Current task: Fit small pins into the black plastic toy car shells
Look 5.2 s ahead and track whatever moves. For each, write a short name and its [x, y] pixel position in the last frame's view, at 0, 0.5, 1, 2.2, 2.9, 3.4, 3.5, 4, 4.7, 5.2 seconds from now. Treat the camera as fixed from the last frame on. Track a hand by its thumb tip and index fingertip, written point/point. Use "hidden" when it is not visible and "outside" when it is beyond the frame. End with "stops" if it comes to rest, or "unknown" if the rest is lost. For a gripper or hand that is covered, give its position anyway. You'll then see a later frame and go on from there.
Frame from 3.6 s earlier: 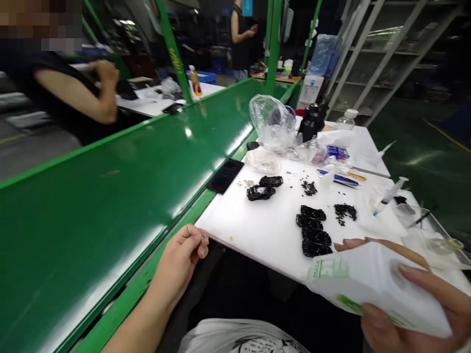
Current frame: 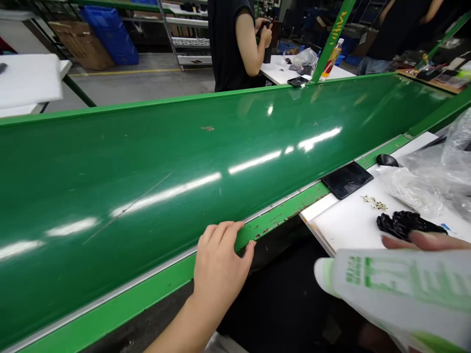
white bottle with green label: hidden [269, 240] [304, 238] [296, 234] [297, 233] [294, 231] [290, 233] [341, 231] outside outside
left hand: [247, 239]/[245, 226] [243, 246]/[242, 230] [240, 237]/[241, 240] [246, 241]/[246, 242] [255, 247]/[255, 235] [261, 249]/[260, 234] [262, 250]/[260, 232] [261, 247]/[262, 241] [304, 235]/[305, 234] [322, 216]/[320, 215]

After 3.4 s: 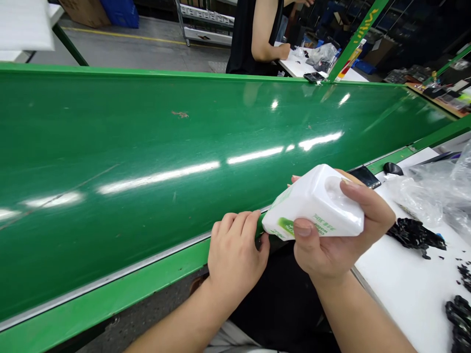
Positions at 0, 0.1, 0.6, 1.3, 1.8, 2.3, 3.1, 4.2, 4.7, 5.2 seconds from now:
white bottle with green label: [314, 206] [311, 207] [360, 212] outside outside outside outside [388, 173] [398, 177] [403, 181]
left hand: [261, 232]/[261, 217] [261, 233]/[261, 216] [262, 230]/[263, 224] [306, 222]/[307, 221] [323, 208]/[320, 208] [324, 213]/[326, 214] [310, 217]/[319, 213] [308, 223]/[322, 212] [310, 212]/[313, 209] [315, 205]/[316, 204]
right hand: [288, 218]/[346, 187] [285, 221]/[343, 189] [341, 218]/[421, 198] outside outside outside [457, 276]/outside [360, 180]/[408, 157] [371, 180]/[424, 160] [387, 178]/[430, 165]

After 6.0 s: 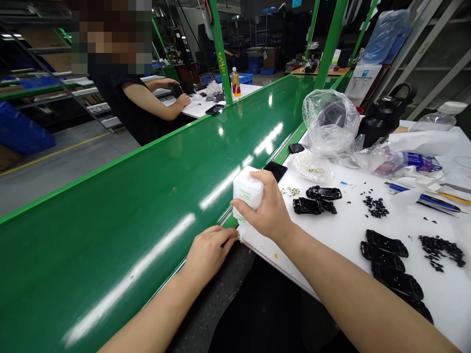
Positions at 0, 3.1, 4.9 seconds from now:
white bottle with green label: [247, 196] outside outside
right hand: [236, 202]/[250, 177] outside outside

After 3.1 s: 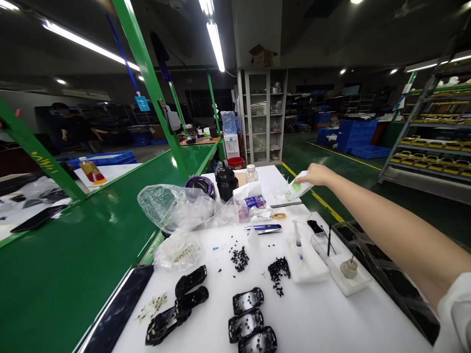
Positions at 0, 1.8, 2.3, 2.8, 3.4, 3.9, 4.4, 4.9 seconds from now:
white bottle with green label: [299, 185] [287, 206] stops
flat metal file: [266, 227] [266, 227] hidden hidden [192, 349] outside outside outside
right hand: [296, 182]/[308, 179] [273, 215]/[275, 214] [251, 234]/[254, 230] unknown

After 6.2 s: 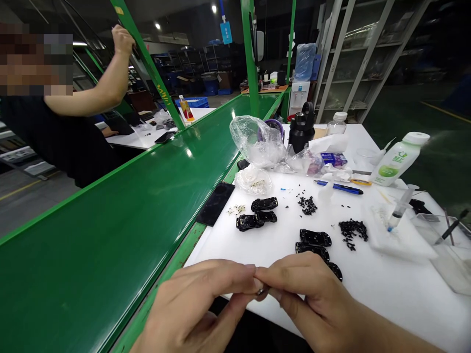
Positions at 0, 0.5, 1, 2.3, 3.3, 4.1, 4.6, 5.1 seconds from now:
small metal pin: [261, 288] [256, 281] [267, 282] [265, 289] [270, 266] [278, 270] [274, 265] [270, 265]
flat metal file: [263, 291] [278, 284] [269, 297] [269, 290] hidden [300, 267] [295, 266] [291, 263]
left hand: [244, 291]/[255, 285] [236, 284]/[240, 262] [244, 288]/[250, 270] [241, 293]/[253, 273] [261, 258]/[252, 240] [267, 266]/[263, 249] [269, 264]/[271, 264] [266, 266]/[266, 267]
right hand: [279, 290]/[245, 275] [287, 286]/[264, 260] [279, 302]/[271, 299] [277, 294]/[267, 293] [284, 272]/[280, 273] [288, 276]/[286, 284] [285, 270]/[280, 277] [295, 271]/[275, 247]

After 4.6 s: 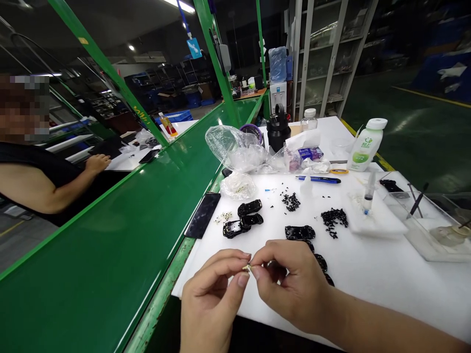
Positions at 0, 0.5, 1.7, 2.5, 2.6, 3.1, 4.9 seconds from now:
small metal pin: [247, 269] [241, 269] [258, 272] [251, 274] [255, 273] [258, 264] [219, 261]
flat metal file: [266, 266] [255, 264] [259, 276] [253, 277] [255, 276] [262, 263] hidden
left hand: [244, 268]/[246, 267] [236, 271]/[238, 272] [247, 278]/[256, 286] [249, 285]/[254, 297] [250, 283]/[253, 296] [251, 273]/[258, 274] [218, 257]/[223, 261]
right hand: [257, 271]/[252, 279] [261, 271]/[238, 251] [264, 279]/[251, 271] [253, 279]/[245, 276] [253, 277]/[246, 274] [266, 263]/[251, 260] [306, 163]/[302, 165]

